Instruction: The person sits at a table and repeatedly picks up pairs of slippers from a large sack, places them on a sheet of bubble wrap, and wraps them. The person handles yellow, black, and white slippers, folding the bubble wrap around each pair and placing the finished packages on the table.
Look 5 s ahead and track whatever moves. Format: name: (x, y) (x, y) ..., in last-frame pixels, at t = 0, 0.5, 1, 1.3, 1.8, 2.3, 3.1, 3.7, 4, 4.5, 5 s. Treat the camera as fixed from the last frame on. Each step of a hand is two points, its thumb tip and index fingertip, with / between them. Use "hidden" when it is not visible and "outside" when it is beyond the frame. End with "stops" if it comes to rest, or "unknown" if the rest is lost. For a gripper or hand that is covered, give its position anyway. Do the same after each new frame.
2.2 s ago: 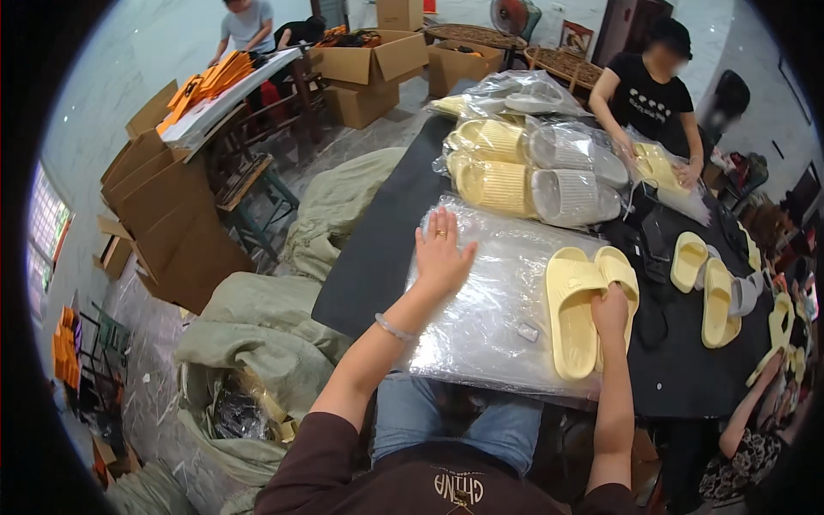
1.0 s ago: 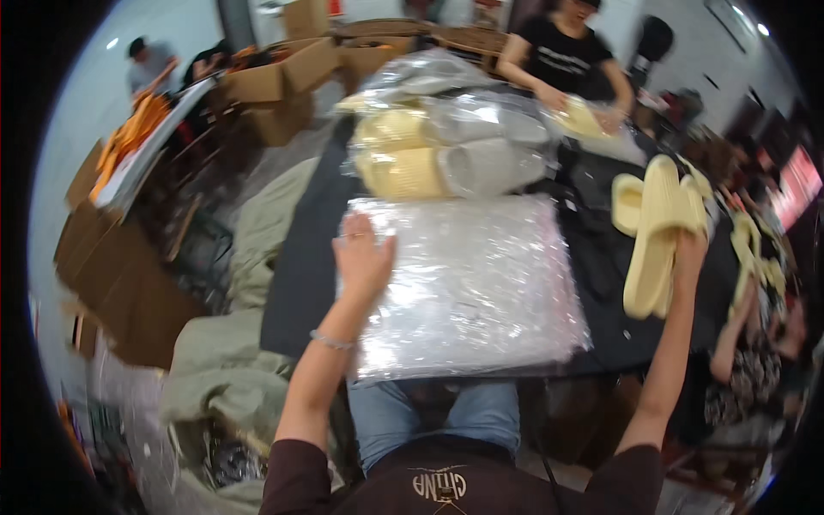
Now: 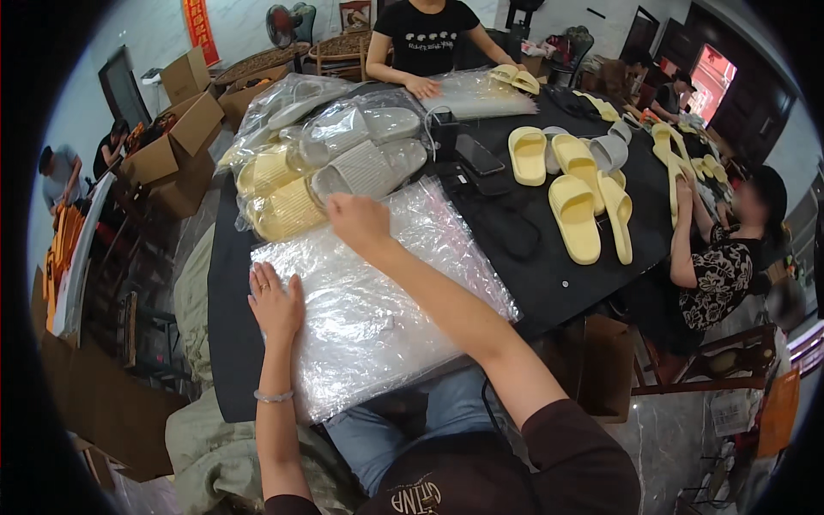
pair of black slippers: outside outside outside outside outside outside outside outside (255, 509) (215, 456) (163, 344)
clear plastic slipper bag: outside outside outside outside outside outside outside outside (253, 506) (201, 446) (142, 322)
left hand: (293, 279)/(263, 265) (263, 279)/(248, 268) (259, 462)/(248, 452) outside (278, 512)/outside outside outside outside (250, 495)/(251, 495) (233, 450)/(224, 447) (214, 415)/(197, 400)
right hand: (335, 204)/(337, 209) (370, 222)/(378, 216) (379, 221)/(380, 220) (394, 211)/(395, 208) (397, 202)/(400, 202) (399, 201)/(400, 201) (386, 216)/(387, 215) (383, 221)/(385, 219) (378, 222)/(381, 218) (379, 222)/(380, 219) (372, 223)/(375, 221)

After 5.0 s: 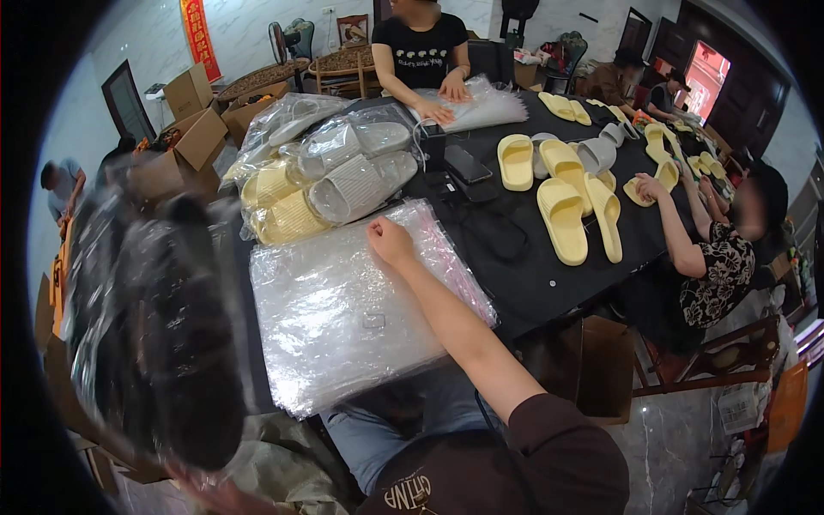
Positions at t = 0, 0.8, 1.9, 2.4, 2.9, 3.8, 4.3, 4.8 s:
pair of black slippers: (174, 335) (361, 298) (359, 293) (359, 293) (362, 294) (449, 221) (305, 337) (407, 297)
clear plastic slipper bag: (154, 315) (364, 301) (346, 297) (346, 298) (351, 299) (347, 307) hidden hidden
left hand: (218, 404)/(202, 391) (265, 299)/(283, 309) (325, 354)/(297, 331) (330, 354)/(305, 332) (330, 354)/(304, 332) (278, 313)/(269, 284) (281, 319)/(274, 291) (307, 302)/(272, 279)
right hand: (371, 230)/(374, 228) (425, 217)/(436, 237) (462, 289)/(452, 299) (420, 283)/(402, 264) (385, 285)/(347, 278) (484, 170)/(492, 163) (294, 316)/(296, 311) (405, 282)/(410, 277)

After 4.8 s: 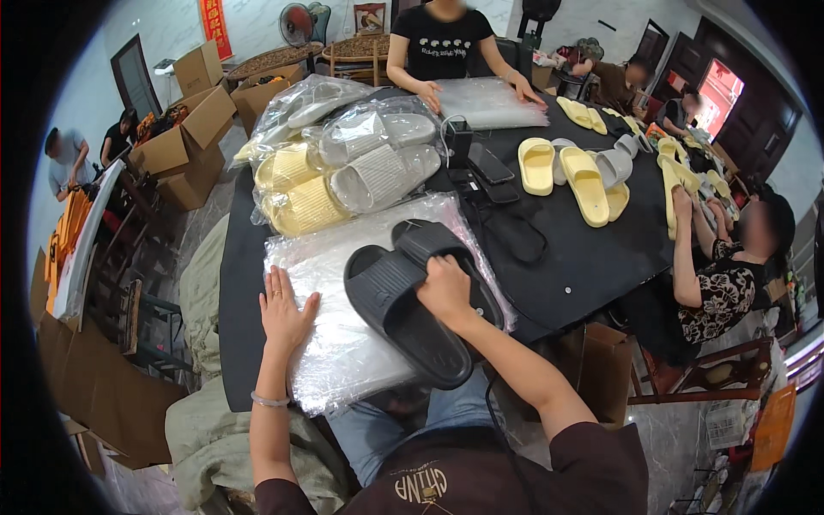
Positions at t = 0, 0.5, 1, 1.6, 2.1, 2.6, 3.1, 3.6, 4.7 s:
left hand: (317, 296)/(280, 270) (322, 325)/(300, 293) (345, 349)/(322, 323) stops

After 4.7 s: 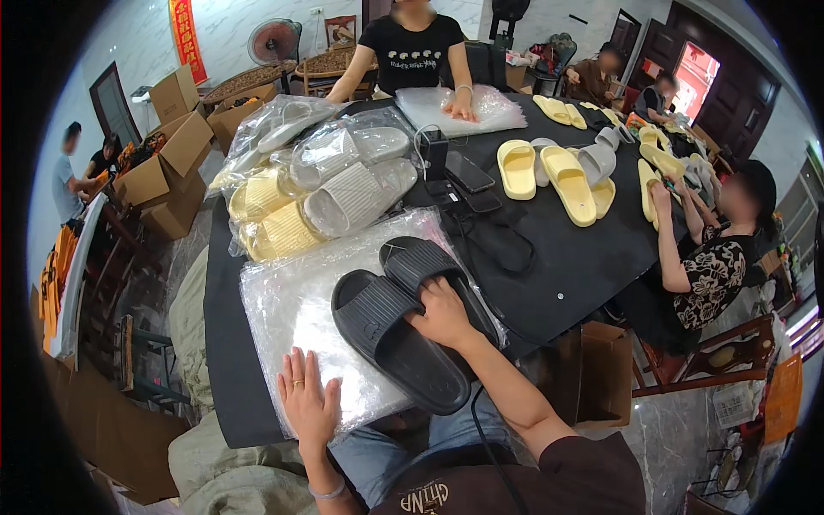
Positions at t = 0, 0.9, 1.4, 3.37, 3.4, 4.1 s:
pair of black slippers: (413, 318) (414, 319) (413, 318) (323, 333) (325, 336) (420, 292)
right hand: (407, 315)/(416, 290) (407, 315)/(416, 291) (408, 315)/(417, 292) (312, 324)/(319, 305) (314, 324)/(320, 307) (415, 277)/(427, 269)

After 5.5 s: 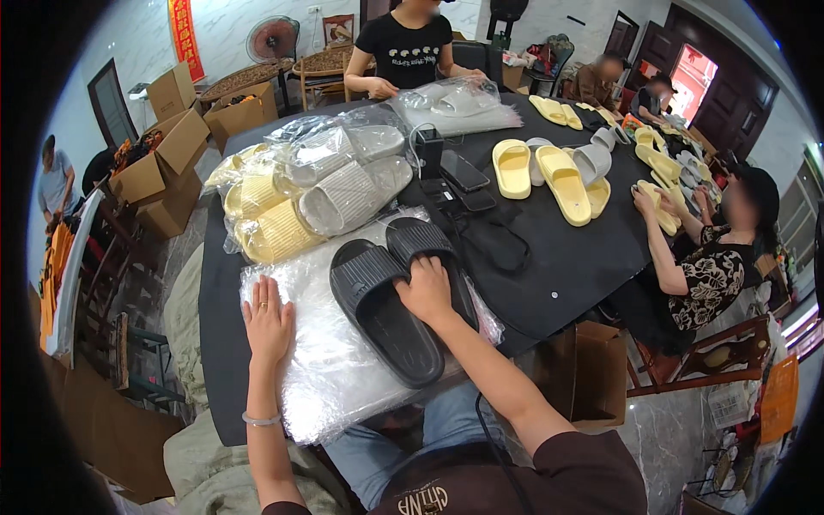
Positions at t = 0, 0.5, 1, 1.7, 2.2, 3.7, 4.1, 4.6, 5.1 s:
pair of black slippers: (403, 296) (402, 296) (402, 297) (402, 297) (402, 298) (400, 297) (410, 287) (323, 361) (423, 323)
right hand: (397, 280)/(411, 265) (399, 282)/(412, 268) (398, 282)/(411, 267) (397, 281)/(411, 268) (398, 282)/(412, 269) (398, 281)/(411, 267) (421, 263)/(433, 255) (327, 356)/(328, 331) (431, 311)/(433, 295)

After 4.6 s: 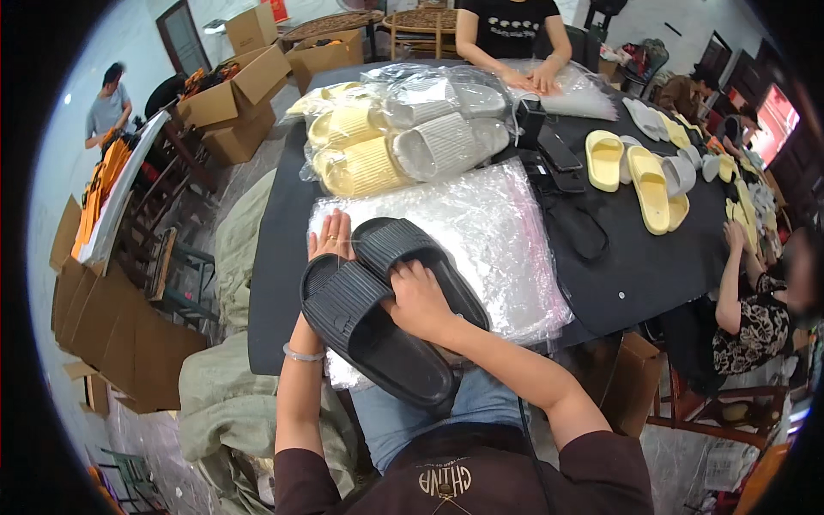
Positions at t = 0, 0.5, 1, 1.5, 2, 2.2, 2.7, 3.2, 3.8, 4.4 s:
pair of black slippers: (390, 306) (502, 289) (658, 200) (665, 210) (665, 210) (665, 210) (665, 210) hidden hidden hidden
stack of clear plastic bags: (440, 270) (440, 270) (440, 270) (440, 270) (440, 270) (440, 270) (440, 270) (428, 272) (416, 284) (431, 128)
left hand: (352, 247)/(344, 217) (358, 244)/(343, 216) (361, 243)/(346, 216) (359, 244)/(344, 216) (344, 240)/(330, 213) (361, 294)/(351, 259) (325, 269)/(308, 281) (336, 267)/(330, 272) (315, 274)/(327, 268) outside
right hand: (389, 303)/(396, 278) (505, 281)/(510, 264) (671, 181)/(679, 186) (436, 211)/(427, 204) (412, 215)/(411, 209) (414, 215)/(413, 208) (469, 225)/(477, 202) (507, 249)/(538, 236) (514, 252)/(508, 254) (611, 167)/(574, 152)

